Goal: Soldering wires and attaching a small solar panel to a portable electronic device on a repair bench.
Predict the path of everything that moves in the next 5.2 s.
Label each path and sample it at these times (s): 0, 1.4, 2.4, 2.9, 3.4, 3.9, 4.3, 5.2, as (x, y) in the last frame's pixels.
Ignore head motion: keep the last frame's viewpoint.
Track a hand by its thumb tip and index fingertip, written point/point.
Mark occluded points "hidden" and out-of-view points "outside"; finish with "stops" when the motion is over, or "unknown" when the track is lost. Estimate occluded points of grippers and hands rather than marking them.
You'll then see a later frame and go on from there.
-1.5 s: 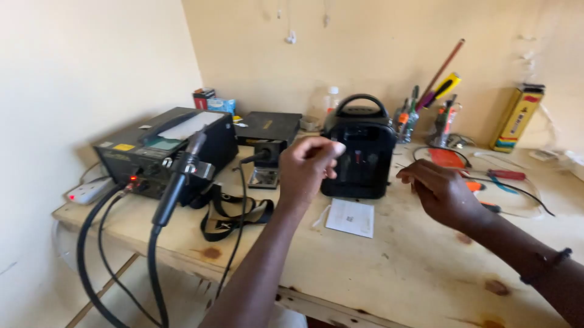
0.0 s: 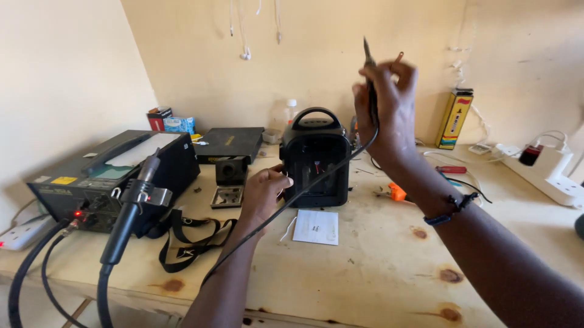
black portable speaker with handle: (316, 164) (306, 104) (343, 139) stops
black corded soldering iron: (372, 84) (352, 113) (390, 104) (334, 165) (335, 171) (337, 173) (331, 179) (329, 182)
short white wire: (287, 176) (286, 137) (290, 173) (291, 190) (296, 198) hidden hidden hidden
left hand: (291, 182)/(286, 185) (289, 124)/(282, 128) (300, 176)/(297, 176) (285, 188)/(286, 186) (295, 204)/(294, 196) (296, 208)/(293, 205) stops
right hand: (360, 87)/(361, 72) (343, 104)/(338, 102) (372, 94)/(382, 91) (327, 152)/(331, 157) (330, 169)/(333, 163) (327, 176)/(328, 168) (323, 183)/(320, 176) (322, 183)/(320, 178)

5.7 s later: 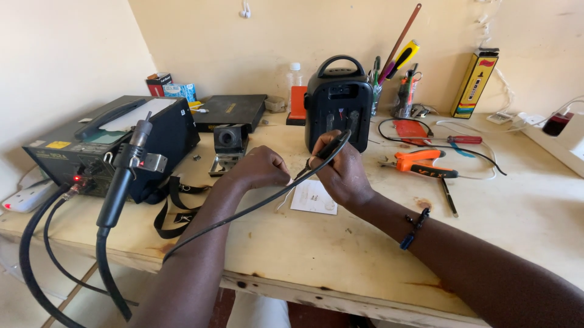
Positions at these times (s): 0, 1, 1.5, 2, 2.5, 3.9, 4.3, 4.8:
black corded soldering iron: (324, 154) (325, 152) (325, 152) (327, 145) (319, 149) (320, 152) (325, 143) (331, 139)
short white wire: hidden hidden hidden (278, 154) hidden (287, 171) stops
left hand: (293, 184)/(290, 183) (294, 181)/(289, 182) (297, 181)/(288, 179) (271, 155)/(273, 155) (293, 185)/(292, 183) (285, 173)/(283, 170) (282, 167)/(280, 166) (282, 168)/(280, 167)
right hand: (315, 155)/(313, 149) (316, 153)/(315, 146) (317, 151)/(317, 145) (321, 143)/(323, 138) (312, 153)/(310, 142) (305, 152)/(299, 140) (326, 135)/(318, 140) (323, 133)/(315, 139)

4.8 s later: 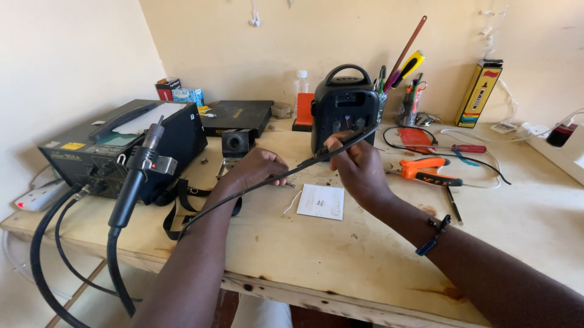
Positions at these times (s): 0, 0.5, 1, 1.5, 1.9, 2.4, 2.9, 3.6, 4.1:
black corded soldering iron: (339, 145) (333, 153) stops
right hand: (332, 139)/(324, 145) (326, 143)/(321, 145) (324, 145)/(320, 148) stops

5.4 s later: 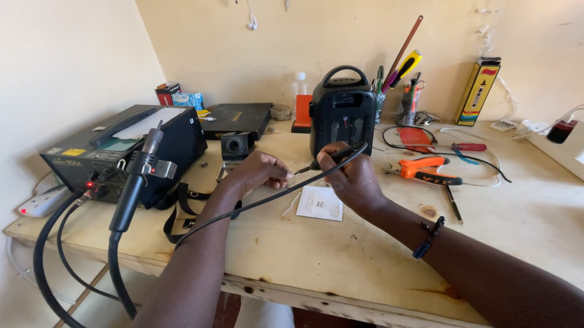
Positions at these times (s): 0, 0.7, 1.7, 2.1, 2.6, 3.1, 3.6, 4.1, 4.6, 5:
black corded soldering iron: (329, 159) (329, 159) (332, 154) (325, 157) (323, 162) (339, 181) (367, 134) (365, 146) (362, 157) (359, 160)
small white-backed solar panel: (320, 203) (320, 203) (320, 203) (320, 203) (318, 204) (323, 206) (328, 205) stops
short white wire: (294, 178) (293, 178) (298, 177) (295, 175) (295, 176) (293, 187) (290, 198) (287, 209) stops
left hand: (289, 177)/(291, 177) (288, 177)/(291, 175) (288, 176)/(290, 175) (289, 174)/(290, 173) (291, 174)/(292, 171) (298, 190)/(299, 189) (304, 192)/(303, 190) (310, 205)/(312, 200) stops
right hand: (321, 152)/(317, 154) (321, 154)/(316, 158) (327, 145)/(323, 149) (317, 158)/(310, 149) (317, 216)/(314, 157) (325, 178)/(323, 170) (365, 123)/(361, 127) (351, 151)/(358, 142) (350, 161)/(355, 151) (348, 167)/(351, 154)

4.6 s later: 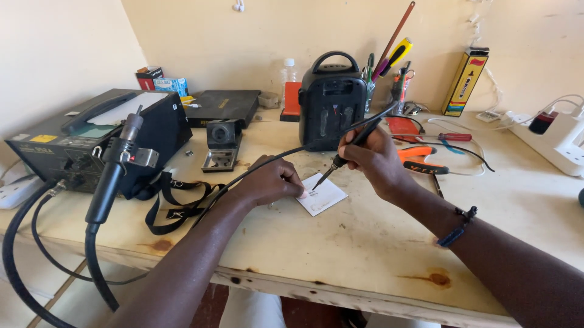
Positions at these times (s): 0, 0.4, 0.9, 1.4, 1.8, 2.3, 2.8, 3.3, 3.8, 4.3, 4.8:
black corded soldering iron: (352, 146) (349, 149) (347, 151) (350, 146) (349, 149) (348, 149) (348, 149) (351, 146) (352, 144) (366, 129) (350, 134)
short white wire: (275, 200) (274, 201) (273, 202) (274, 200) (275, 202) (275, 202) (276, 200) (276, 200) (279, 195) (282, 191) (282, 191)
left hand: (301, 195)/(302, 192) (300, 195)/(301, 193) (300, 195)/(301, 193) (299, 193)/(299, 190) (302, 192)/(301, 189) (303, 192)/(302, 190) (302, 190)/(303, 188) (302, 190)/(304, 188) (300, 187)/(302, 187) (290, 145)/(291, 145) (277, 182)/(281, 176)
right hand: (340, 150)/(345, 139) (338, 156)/(341, 143) (337, 157)/(338, 144) (339, 150)/(341, 140) (337, 153)/(340, 142) (337, 154)/(340, 143) (338, 152)/(340, 142) (341, 149)/(344, 140) (342, 147)/(346, 139) (351, 129)/(357, 121) (349, 149)/(333, 140)

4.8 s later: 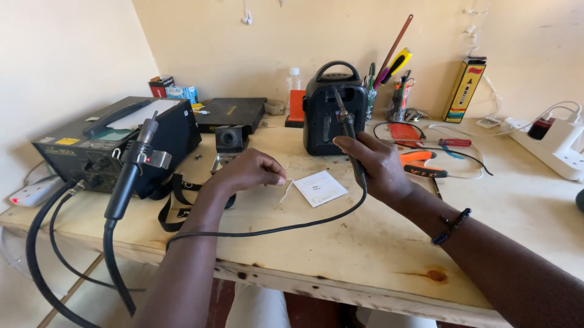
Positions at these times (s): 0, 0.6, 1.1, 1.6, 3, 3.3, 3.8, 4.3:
black corded soldering iron: (351, 137) (335, 151) (333, 145) (327, 158) (360, 132) (354, 142) (345, 155) (346, 156)
left hand: (282, 183)/(286, 178) (293, 186)/(288, 186) (299, 173)/(296, 177) (315, 181)/(314, 173) (308, 192)/(303, 188) (311, 191)/(303, 186) stops
right hand: (350, 151)/(335, 142) (337, 160)/(320, 158) (322, 166)/(318, 153) (319, 168)/(311, 161) (350, 124)/(347, 136) (342, 138)/(341, 146) (336, 149)/(335, 153) (334, 149)/(335, 154)

